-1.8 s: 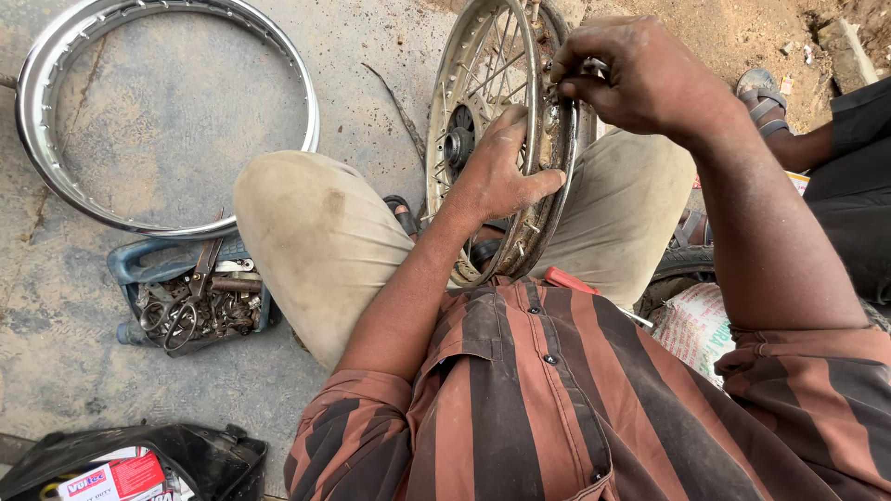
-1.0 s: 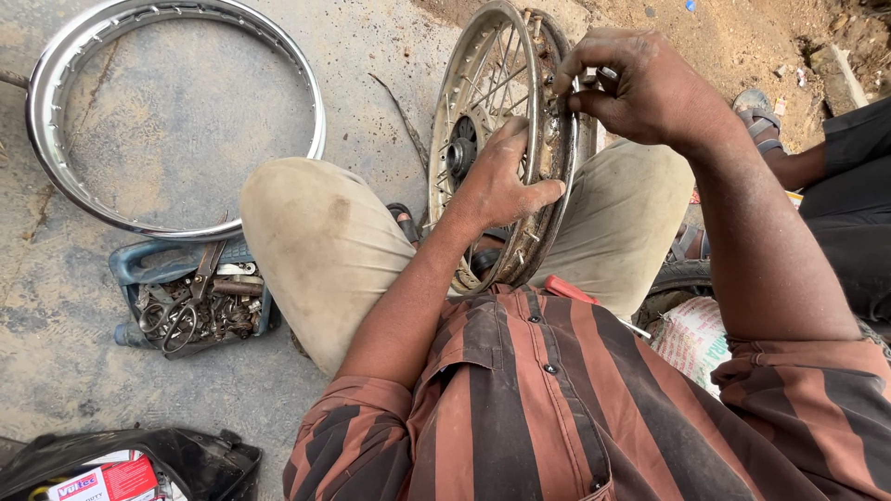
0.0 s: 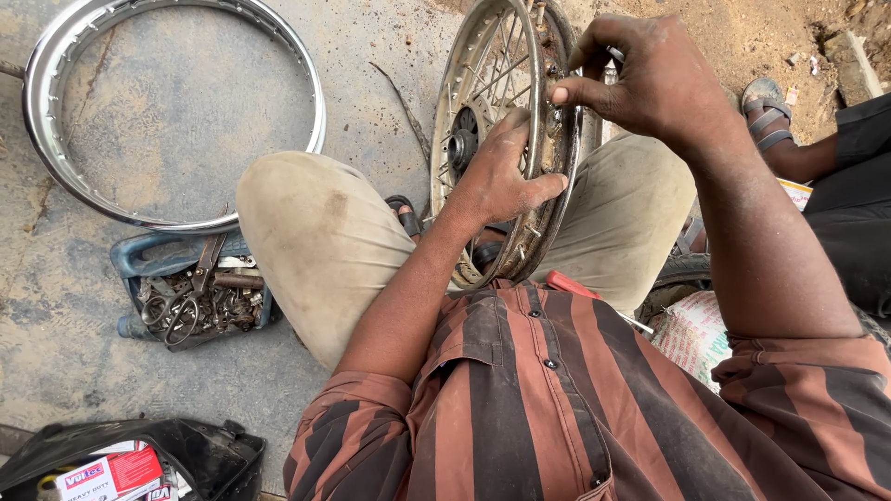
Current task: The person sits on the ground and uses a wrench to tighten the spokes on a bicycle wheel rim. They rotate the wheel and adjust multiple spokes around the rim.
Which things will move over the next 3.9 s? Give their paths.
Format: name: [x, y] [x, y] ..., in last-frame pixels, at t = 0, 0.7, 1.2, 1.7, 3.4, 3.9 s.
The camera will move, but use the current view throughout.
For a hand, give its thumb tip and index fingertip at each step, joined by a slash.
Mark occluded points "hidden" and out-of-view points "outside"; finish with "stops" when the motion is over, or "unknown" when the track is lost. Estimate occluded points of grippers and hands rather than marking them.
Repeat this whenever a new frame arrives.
rusty spoked wheel: [504, 139] [502, 139] [505, 144] [501, 153] [490, 151] [489, 143]
flat metal spoke wrench: [613, 58] [588, 77] hidden hidden [669, 129] [615, 110]
left hand: [558, 186]/[551, 123] [557, 183]/[549, 126] [552, 185]/[546, 123] [518, 138]/[541, 126] [516, 116]/[519, 87] [516, 105]/[518, 83]
right hand: [561, 92]/[584, 67] [569, 92]/[560, 78] unknown

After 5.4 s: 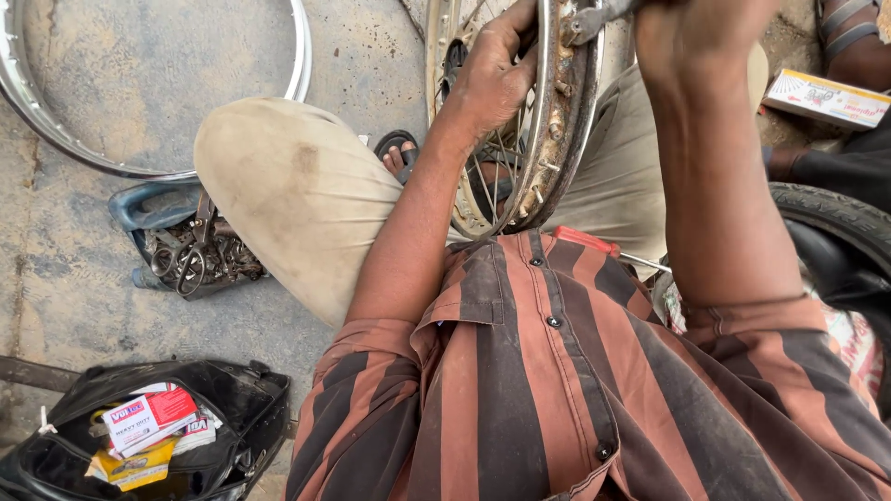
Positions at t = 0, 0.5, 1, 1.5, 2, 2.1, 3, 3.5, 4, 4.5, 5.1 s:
rusty spoked wheel: [510, 72] [508, 76] [500, 78] [508, 77] [507, 88] [505, 95] [501, 86] [501, 79] [494, 75] [494, 65] [494, 66]
flat metal spoke wrench: [620, 7] [634, 21] [612, 24] [591, 27] [593, 5] [595, 27] [588, 2] [593, 12] [578, 11] outside [594, 8]
right hand: outside/[605, 28] [578, 14]/[598, 15] unknown

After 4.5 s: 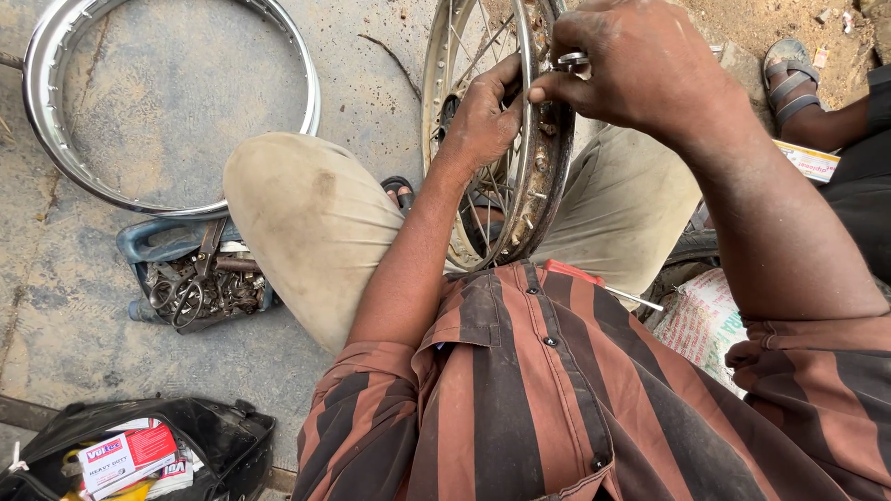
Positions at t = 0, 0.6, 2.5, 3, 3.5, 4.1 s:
rusty spoked wheel: [497, 114] [497, 115] [501, 117] [502, 117] [498, 114] [512, 126]
flat metal spoke wrench: [574, 63] [582, 69] hidden hidden hidden [596, 15]

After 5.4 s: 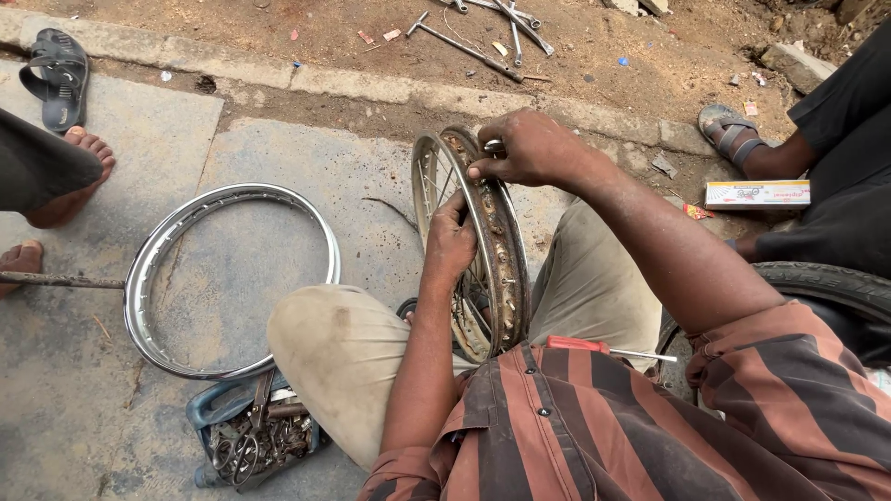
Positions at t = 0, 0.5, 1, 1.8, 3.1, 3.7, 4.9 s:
rusty spoked wheel: [471, 244] [472, 243] [474, 243] [477, 245] [457, 230] [440, 204] [442, 222]
flat metal spoke wrench: [496, 146] [498, 151] [487, 150] [474, 145] [515, 201] [488, 169] [542, 246]
left hand: [482, 209]/[485, 184] [482, 211]/[488, 191] [479, 211]/[485, 194] [475, 206]/[479, 190] [442, 169]/[451, 175] [412, 152]/[406, 145] [456, 229]/[465, 224]
right hand: [481, 174]/[494, 164] [478, 179]/[479, 169] [476, 178]/[490, 168] [471, 165]/[475, 157] [481, 200]/[493, 213] [455, 169]/[460, 175] [516, 240]/[509, 231]

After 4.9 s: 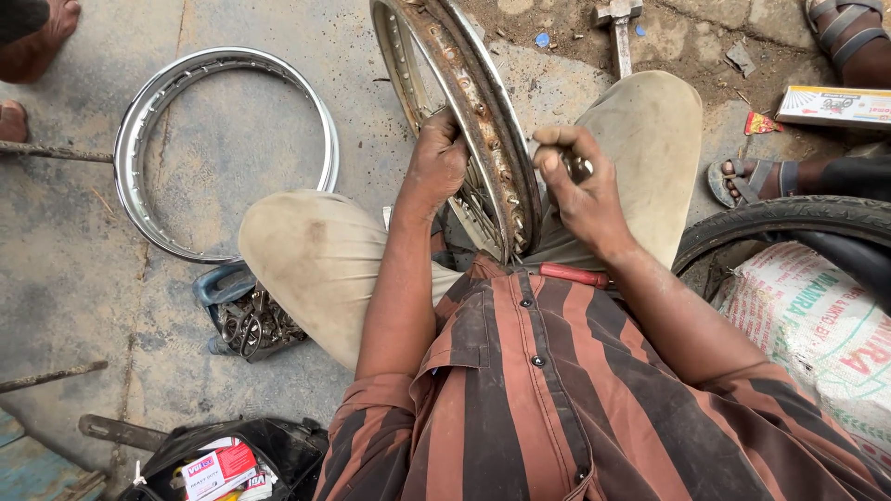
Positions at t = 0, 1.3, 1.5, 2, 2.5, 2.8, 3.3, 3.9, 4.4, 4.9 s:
rusty spoked wheel: [459, 118] [424, 153] [430, 153] [404, 161] [410, 151] [417, 143] [423, 134] [439, 141] [430, 153] [460, 133]
flat metal spoke wrench: [576, 166] hidden hidden [488, 147] [447, 142] [423, 157] [428, 157] [503, 116] [471, 187] [541, 95]
left hand: [476, 129]/[487, 123] [390, 112]/[412, 130] [386, 121]/[414, 153] [339, 136]/[339, 129] [340, 138]/[339, 125] [346, 134]/[343, 123] [349, 130]/[343, 122] [390, 136]/[383, 122] [365, 153]/[359, 139] [424, 153]/[439, 156]
right hand: [545, 156]/[539, 140] [453, 148]/[443, 160] [461, 148]/[450, 160] [478, 133]/[484, 138] [453, 143]/[445, 141] [423, 174]/[415, 154] [429, 162]/[418, 152] [512, 111]/[489, 119] [466, 182]/[460, 170] [511, 102]/[513, 105]

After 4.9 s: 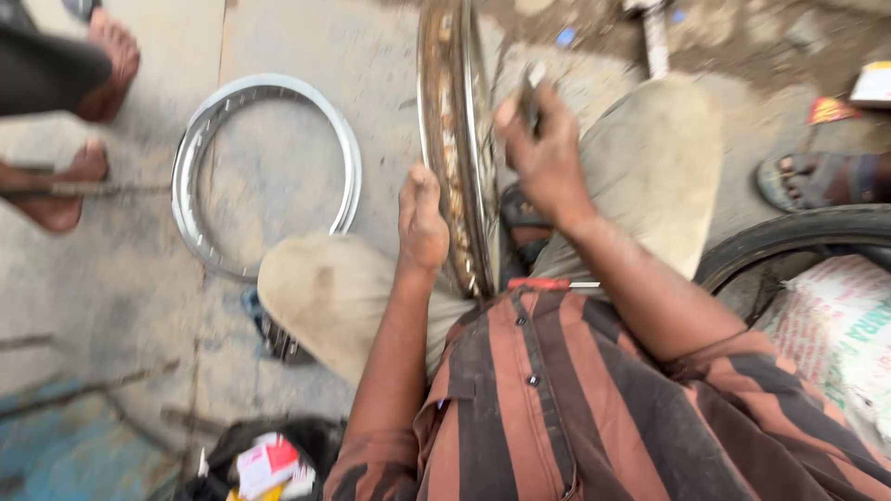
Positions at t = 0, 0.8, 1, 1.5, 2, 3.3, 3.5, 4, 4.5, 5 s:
rusty spoked wheel: [459, 146] [496, 176] [488, 184] [497, 182] [498, 181] [512, 178] [508, 175] [515, 178] [516, 171] [505, 173]
flat metal spoke wrench: [530, 100] [520, 180] [508, 186] [522, 180] [523, 178] [528, 164] [531, 154] [534, 169] [532, 165] [528, 158]
left hand: [422, 173]/[443, 170] [468, 153]/[513, 150] [469, 160]/[520, 158] [486, 159]/[533, 160] [486, 157]/[527, 149] stops
right hand: [498, 114]/[504, 114] [530, 184]/[523, 165] [527, 189]/[517, 171] [523, 188]/[530, 170] [521, 186]/[524, 167] [527, 178]/[539, 156] [522, 182]/[537, 154] [524, 185]/[533, 152] [530, 183]/[538, 157] [521, 179]/[528, 151]

